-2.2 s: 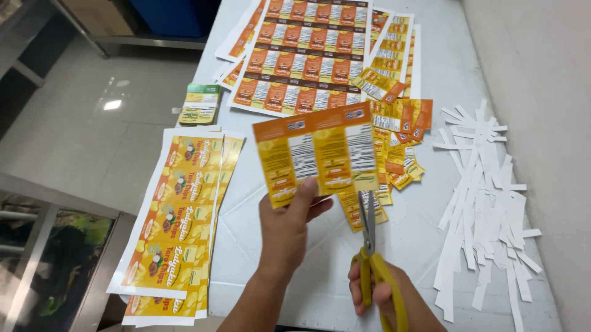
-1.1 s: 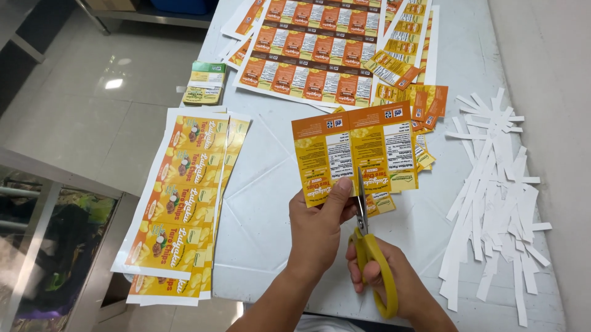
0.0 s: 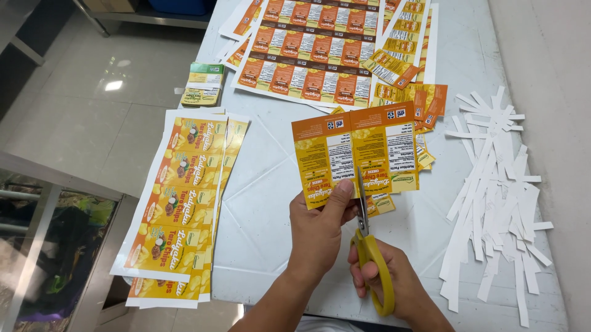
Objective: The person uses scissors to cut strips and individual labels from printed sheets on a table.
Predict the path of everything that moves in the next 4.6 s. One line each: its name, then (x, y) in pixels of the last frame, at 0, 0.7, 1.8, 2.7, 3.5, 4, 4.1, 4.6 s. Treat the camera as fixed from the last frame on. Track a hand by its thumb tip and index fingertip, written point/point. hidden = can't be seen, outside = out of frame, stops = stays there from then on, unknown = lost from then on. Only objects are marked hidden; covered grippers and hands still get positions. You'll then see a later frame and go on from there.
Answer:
yellow-handled scissors: (365, 236) (365, 235) (369, 233) (371, 232) (368, 232) (367, 227) (366, 221) (361, 202)
small yellow-orange nutrition label piece: (353, 152) (353, 154) (362, 179) (363, 185) (357, 191) (355, 192) (353, 192) (331, 179)
left hand: (349, 182)/(350, 176) (349, 182)/(352, 175) (360, 202)/(365, 204) (363, 210)/(365, 218) (359, 215)/(359, 228) (360, 215)/(359, 228) (360, 213)/(359, 227) (351, 195)/(354, 202)
right hand: (371, 268)/(351, 263) (367, 267)/(353, 263) (379, 266)/(352, 264) (378, 264)/(356, 265) (371, 263)/(357, 266) (368, 254)/(356, 262) (369, 248)/(356, 262) (362, 209)/(348, 236)

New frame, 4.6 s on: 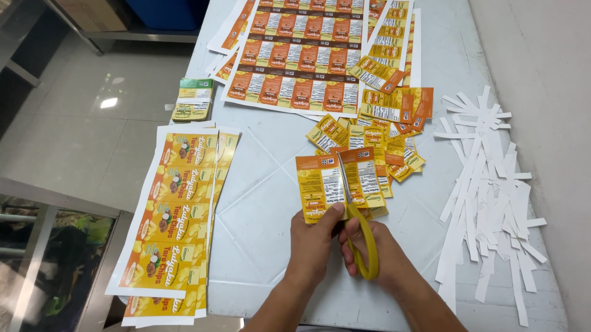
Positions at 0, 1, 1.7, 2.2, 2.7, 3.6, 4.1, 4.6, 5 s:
yellow-handled scissors: (352, 208) (476, 266) (457, 253) (494, 113) (435, 77) (427, 141) (441, 195) (451, 235) (445, 205)
small yellow-orange nutrition label piece: (321, 187) (360, 195) hidden hidden hidden hidden hidden hidden hidden
pile of cut yellow-orange labels: (369, 143) (369, 143) (375, 141) (375, 132) (365, 124) (355, 134) (370, 140) stops
yellow Taro Chips label strip: (166, 210) (166, 210) (166, 210) (166, 210) (166, 210) (166, 210) (166, 210) (163, 193) (306, 218)
left hand: (340, 203)/(344, 209) (294, 191)/(272, 175) (366, 173)/(338, 126) (353, 157)/(345, 142) (346, 157)/(342, 145) (312, 153)/(305, 138) (178, 203)/(123, 178) (124, 223)/(113, 224) (267, 236)/(262, 227)
right hand: (352, 217)/(341, 243) (487, 298)/(447, 296) (455, 279)/(431, 277) (448, 137)/(463, 139) (413, 104)/(430, 98) (396, 171)/(406, 170) unknown

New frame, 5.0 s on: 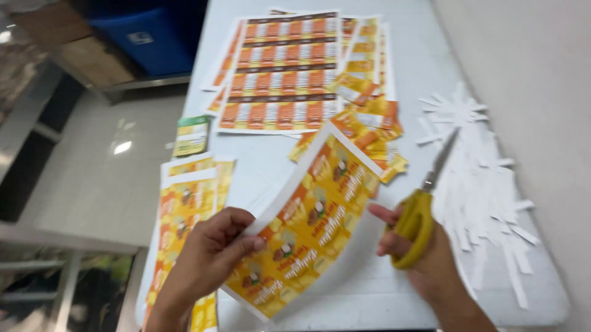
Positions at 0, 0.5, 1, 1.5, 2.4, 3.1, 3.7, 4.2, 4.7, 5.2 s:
yellow-handled scissors: (423, 194) (477, 194) (456, 254) (461, 247) (460, 246) (460, 247) (460, 247) (460, 246) (456, 247) (452, 248)
yellow Taro Chips label strip: (300, 223) (338, 208) (302, 150) (319, 172) (317, 174) (319, 178) stops
left hand: (259, 243)/(253, 236) (346, 255)/(352, 230) (341, 175)/(316, 152) (358, 192)/(338, 177) (357, 198)/(337, 183) (358, 200)/(340, 186) (358, 201)/(342, 188) (357, 201)/(338, 186) (358, 204)/(342, 191) (355, 204)/(337, 188)
right hand: (384, 237)/(396, 216) (417, 208)/(431, 191) (483, 305)/(429, 275) (481, 295)/(435, 268) (484, 294)/(434, 267) (484, 294)/(432, 267) (485, 294)/(433, 267) (484, 295)/(432, 267) (479, 292)/(429, 268) (472, 290)/(428, 271)

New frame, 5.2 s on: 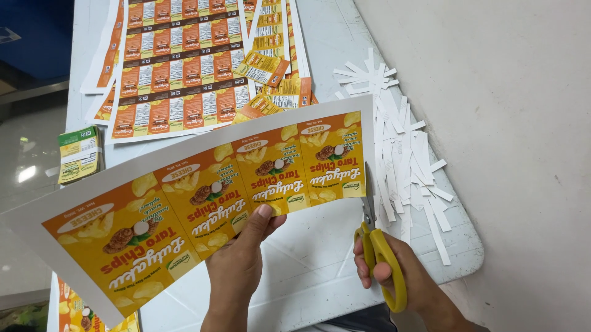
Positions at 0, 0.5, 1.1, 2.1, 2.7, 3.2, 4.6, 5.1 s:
yellow-handled scissors: (371, 230) (371, 228) (371, 228) (375, 232) (375, 235) (373, 234) (384, 239) (385, 236)
yellow Taro Chips label strip: (234, 186) (232, 188) (231, 188) (237, 201) (238, 212) (240, 213) (251, 225) (256, 224)
left hand: (264, 208)/(246, 193) (263, 209)/(244, 193) (263, 209)/(243, 193) (268, 223)/(246, 204) (270, 234)/(249, 216) (271, 234)/(249, 216) (279, 246)/(247, 225) (284, 246)/(264, 226)
right hand: (387, 272)/(356, 255) (383, 267)/(358, 255) (366, 250)/(362, 255) (394, 275)/(358, 260) (381, 267)/(358, 259) (365, 256)/(361, 258) (370, 264)/(362, 257) (367, 252)/(354, 236)

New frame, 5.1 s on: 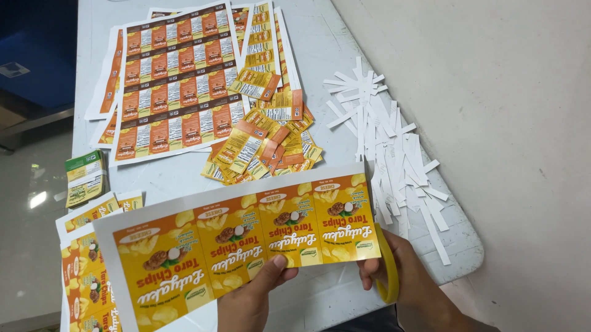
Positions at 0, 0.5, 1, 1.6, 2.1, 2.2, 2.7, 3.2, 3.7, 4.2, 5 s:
yellow-handled scissors: (381, 240) (390, 207) (371, 231) (361, 250) (363, 250) (363, 250) (364, 249) (367, 247) (367, 250) stops
yellow Taro Chips label strip: (254, 235) (253, 203) (259, 100) (266, 116) (269, 121) (269, 120) (268, 118) (267, 117) (278, 128) (287, 139) (284, 143)
left hand: (281, 255)/(262, 237) (269, 244)/(265, 228) (251, 177)/(255, 183) (246, 166)/(251, 162) (248, 170)/(253, 168) (248, 170)/(254, 167) (248, 169)/(255, 163) (248, 168)/(254, 164) (259, 179)/(265, 173) (267, 185)/(272, 181) (269, 188)/(273, 184)
right hand: (364, 257)/(352, 242) (366, 239)/(368, 235) (362, 266)/(355, 264) (380, 297)/(347, 273) (379, 296)/(350, 274) (380, 298)/(350, 274) (377, 291)/(354, 277) (364, 275)/(358, 274) (380, 293)/(357, 278) (382, 293)/(356, 279) (369, 283)/(358, 277)

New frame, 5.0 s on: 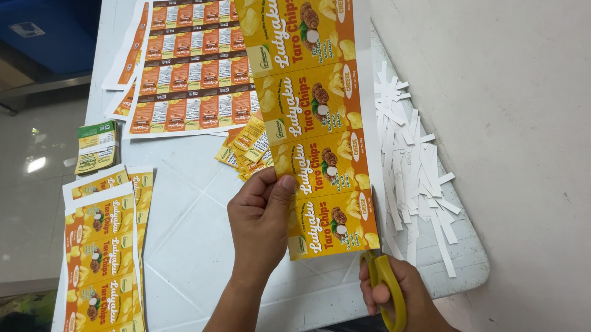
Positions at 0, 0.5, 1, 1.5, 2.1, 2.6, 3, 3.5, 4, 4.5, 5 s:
yellow-handled scissors: (379, 256) (380, 260) (386, 263) (389, 265) (390, 265) (385, 267) stops
yellow Taro Chips label strip: (312, 136) (316, 139) (321, 149) (321, 151) (329, 163) (318, 176) (318, 181) (317, 188) stops
left hand: (292, 179)/(295, 176) (295, 184)/(298, 177) (296, 193)/(300, 189) (298, 196)/(302, 192) (301, 206)/(304, 199) (308, 205)/(300, 173) (304, 178)/(306, 168) (303, 185)/(307, 173) (304, 186)/(309, 175) stops
right hand: (377, 286)/(362, 280) (378, 288)/(363, 280) (374, 288)/(363, 280) (369, 287)/(365, 279) (372, 284)/(384, 295) (370, 286)/(383, 301) (371, 290)/(365, 282) (366, 310)/(367, 263) (367, 301)/(363, 278) (368, 273)/(353, 276) (363, 284)/(358, 282)

